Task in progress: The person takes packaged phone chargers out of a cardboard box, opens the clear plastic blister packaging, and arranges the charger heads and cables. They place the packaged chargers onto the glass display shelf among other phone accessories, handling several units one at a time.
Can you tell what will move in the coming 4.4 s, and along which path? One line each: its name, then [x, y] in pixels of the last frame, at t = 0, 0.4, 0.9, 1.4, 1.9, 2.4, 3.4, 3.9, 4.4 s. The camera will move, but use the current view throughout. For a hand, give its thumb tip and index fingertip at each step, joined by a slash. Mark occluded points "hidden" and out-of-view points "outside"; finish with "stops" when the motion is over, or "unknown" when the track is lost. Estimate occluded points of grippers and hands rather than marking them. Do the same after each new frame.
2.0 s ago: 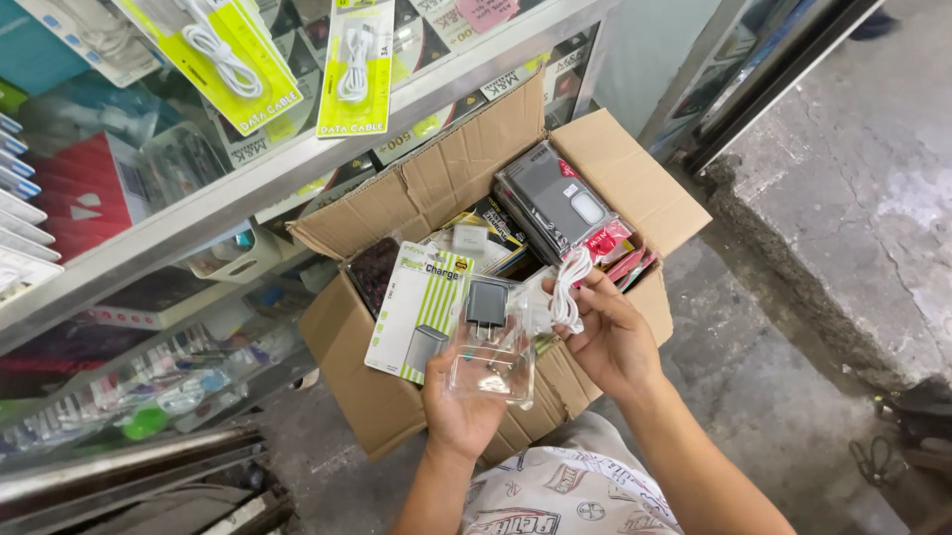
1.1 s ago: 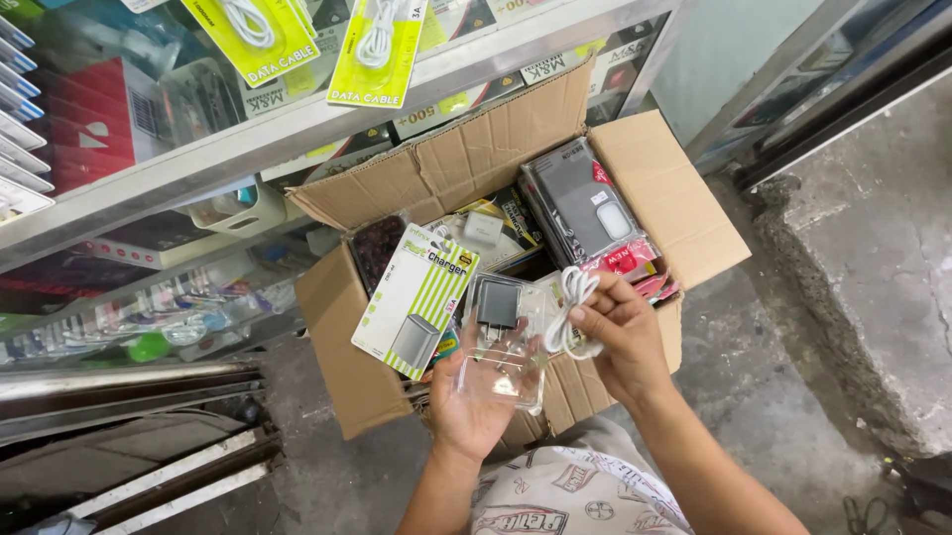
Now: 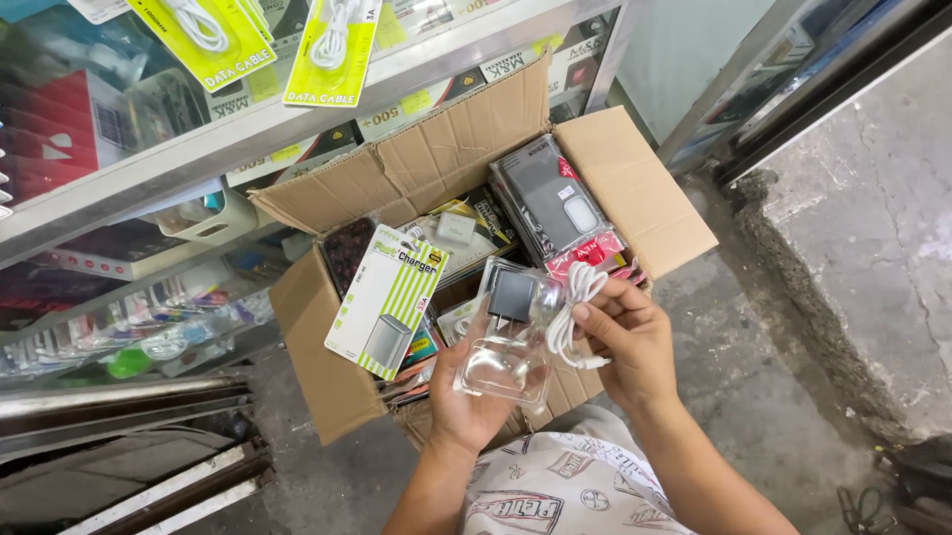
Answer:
clear blister tray with grey charger: [510, 333] [524, 319] [535, 316] [512, 322] [510, 323] [516, 319] [530, 320] [506, 335] [497, 351]
coiled white cable: [574, 315] [514, 354] [512, 359] [505, 363] [505, 366] [502, 359] [509, 362] [497, 375] [481, 394]
left hand: [457, 339]/[495, 294] [476, 335]/[500, 292] [500, 354]/[508, 304] [475, 343]/[487, 295] [483, 356]/[489, 298] [503, 353]/[493, 305] [514, 374]/[505, 311] [490, 364]/[482, 323] [491, 384]/[479, 344]
right hand: [580, 312]/[586, 286] [529, 361]/[521, 334] [524, 372]/[510, 347] [530, 405]/[520, 351] [543, 395]/[531, 368] [538, 396]/[525, 364] [539, 380]/[535, 357] [561, 382]/[555, 358] [540, 363]/[537, 343]

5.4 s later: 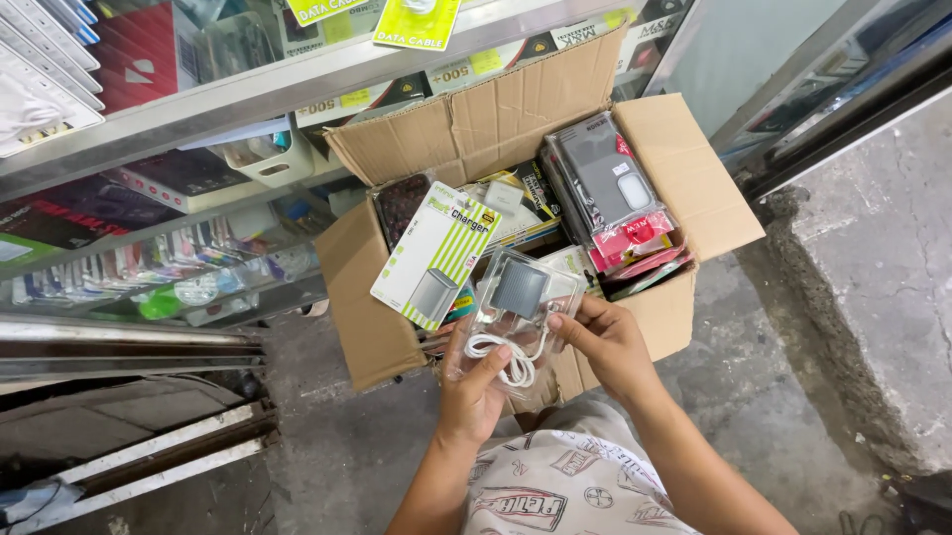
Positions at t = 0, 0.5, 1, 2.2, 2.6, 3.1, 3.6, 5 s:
clear blister tray with grey charger: [515, 317] [481, 313] [416, 310] [421, 290] [425, 295] [429, 295] [406, 310] [464, 317]
coiled white cable: [501, 358] [464, 354] [400, 347] [395, 312] [396, 318] [400, 314] [367, 312] [431, 311]
left hand: [504, 348]/[491, 305] [464, 347]/[455, 313] [390, 337]/[389, 299] [380, 328]/[370, 284] [389, 326]/[376, 289] [388, 327]/[383, 281] [346, 315]/[374, 264] [396, 300]/[379, 297]
right hand: [554, 321]/[546, 308] [517, 318]/[510, 309] [440, 333]/[446, 296] [432, 322]/[444, 297] [432, 331]/[443, 303] [445, 331]/[452, 309] [470, 336]/[443, 297] [486, 348]/[461, 338]

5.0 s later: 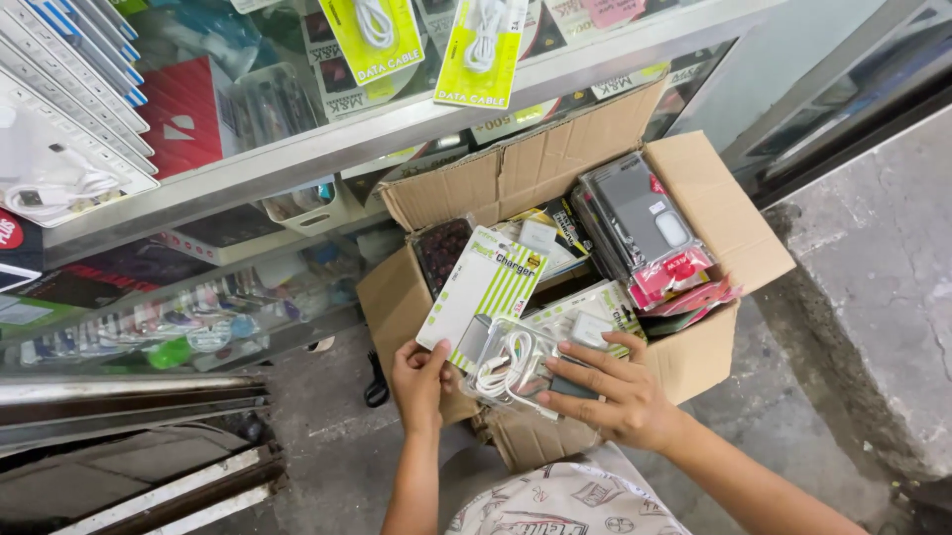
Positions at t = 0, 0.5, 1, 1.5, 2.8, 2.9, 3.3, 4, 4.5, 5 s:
green-striped charger backing card: [480, 296] [485, 301] [496, 321] [521, 334] [535, 338] [534, 339] [544, 344] [549, 342] [546, 343] [539, 343]
clear blister tray with grey charger: [541, 372] [568, 360] [596, 302] [620, 302] [637, 315] [634, 317] [628, 330] [609, 336] [601, 336] [586, 340]
coiled white cable: [506, 367] [531, 357] [552, 296] [582, 310] [599, 321] [598, 323] [595, 336] [575, 342] [568, 341] [554, 344]
left hand: [441, 344]/[420, 340] [437, 344]/[431, 329] [421, 341]/[440, 315] [438, 340]/[456, 310] [455, 330]/[476, 304] [453, 330]/[476, 304] [464, 331]/[486, 307] [471, 330]/[494, 307] [469, 327]/[490, 305] [464, 325]/[488, 304]
right hand: [566, 403]/[543, 396] [593, 396]/[576, 385] [616, 327]/[601, 289] [649, 310]/[627, 285] [663, 322]/[645, 293] [663, 323]/[646, 297] [658, 329]/[640, 307] [636, 336]/[622, 303] [634, 335]/[620, 298] [629, 339]/[617, 312]

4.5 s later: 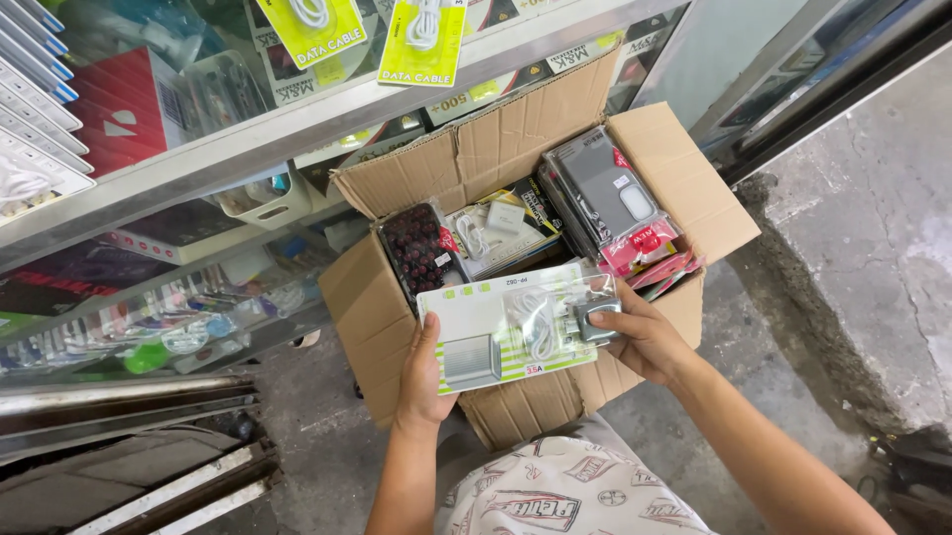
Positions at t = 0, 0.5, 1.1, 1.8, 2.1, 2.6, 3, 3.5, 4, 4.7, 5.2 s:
green-striped charger backing card: [507, 328] [494, 331] [487, 327] [490, 320] [496, 312] [520, 262] [508, 226] [513, 208] [506, 201] [487, 202] [487, 202]
clear blister tray with grey charger: [564, 318] [544, 325] [518, 322] [501, 325] [505, 314] [530, 264] [514, 227] [512, 212] [502, 206] [485, 210] [485, 210]
coiled white cable: [533, 325] [514, 331] [491, 331] [474, 342] [477, 332] [511, 284] [492, 247] [486, 225] [473, 220] [460, 227] [460, 227]
left hand: [430, 317]/[454, 293] [425, 316]/[451, 293] [434, 321]/[458, 301] [450, 324]/[473, 302] [477, 330]/[475, 307] [503, 304]/[490, 286] [475, 299]/[448, 274] [479, 304]/[457, 281] [476, 304]/[456, 282] [463, 303]/[449, 286] [447, 287]/[434, 269]
right hand: [595, 316]/[583, 280] [590, 319]/[580, 294] [560, 319]/[584, 278] [522, 341]/[557, 292] [557, 332]/[574, 295] [548, 295]/[536, 293] [520, 253]/[514, 259] [514, 238]/[511, 244] [499, 234]/[501, 237] [509, 252]/[505, 262] [515, 277]/[513, 263]

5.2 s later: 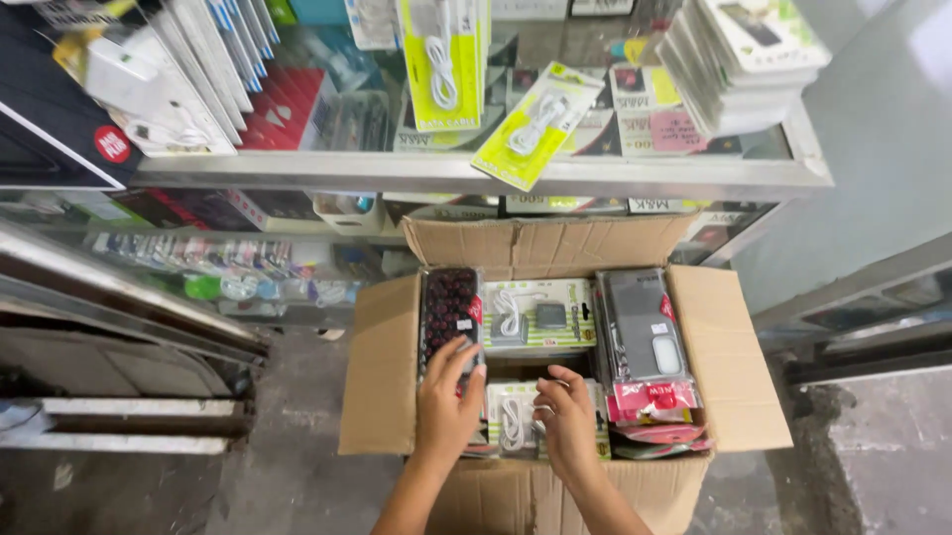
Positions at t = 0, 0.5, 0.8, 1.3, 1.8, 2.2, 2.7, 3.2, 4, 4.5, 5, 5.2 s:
blue-striped Tecno charger backing card: hidden outside outside outside outside outside outside [319, 27] [362, 346] [368, 435] [451, 482] [450, 498]
clear blister tray with charger and cable: hidden outside outside outside outside outside [405, 6] [317, 46] [365, 360] [370, 448] hidden hidden
left hand: [479, 368]/[475, 346] [419, 325]/[413, 293] [372, 233]/[376, 205] [393, 126]/[378, 89] [411, 64]/[374, 38] [412, 33]/[398, 6] [389, 49]/[396, 47] [309, 97]/[317, 83] [306, 327]/[373, 323] [372, 413]/[435, 414] outside/[474, 474] outside/[477, 490]
right hand: [547, 385]/[552, 370] [449, 335]/[457, 321] [395, 220]/[399, 206] [404, 95]/[418, 85] [403, 92]/[428, 84] [399, 88]/[425, 82] [399, 89]/[426, 84] [405, 96]/[430, 84] [444, 362]/[450, 345] [452, 447]/[486, 409] [499, 489]/[473, 455] [498, 500]/[474, 464]

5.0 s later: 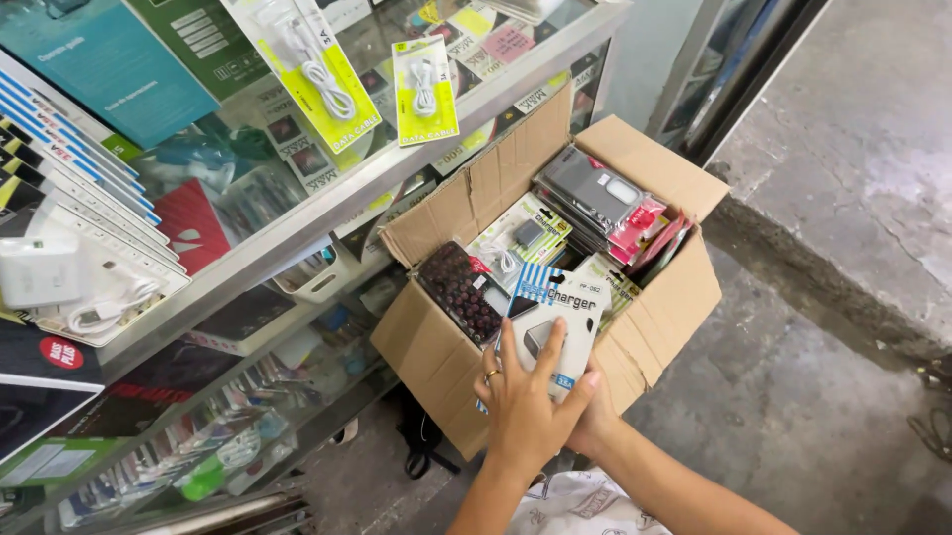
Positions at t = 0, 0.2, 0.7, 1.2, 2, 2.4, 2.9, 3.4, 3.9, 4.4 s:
blue-striped Tecno charger backing card: [550, 330] [557, 343] [556, 369] [541, 401] [478, 310] [473, 297] [492, 266] [486, 271] stops
clear blister tray with charger and cable: hidden hidden hidden [590, 320] [618, 280] [612, 287] [597, 284] [578, 302] [585, 304] [592, 310]
left hand: [597, 380]/[558, 318] [599, 391]/[568, 330] [591, 426]/[571, 364] [563, 463]/[558, 396] [453, 318]/[442, 296] [447, 306]/[431, 280] [510, 284]/[499, 271] [531, 307]/[574, 284] [542, 320]/[569, 295] [561, 323]/[557, 282]
right hand: [575, 338]/[539, 337] [580, 347]/[544, 343] [587, 351]/[547, 349] [626, 291]/[577, 289] [659, 242]/[592, 261] [632, 260]/[597, 280] [611, 261]/[588, 266] [586, 294]/[575, 267] [581, 307]/[573, 263] [586, 316]/[580, 272]

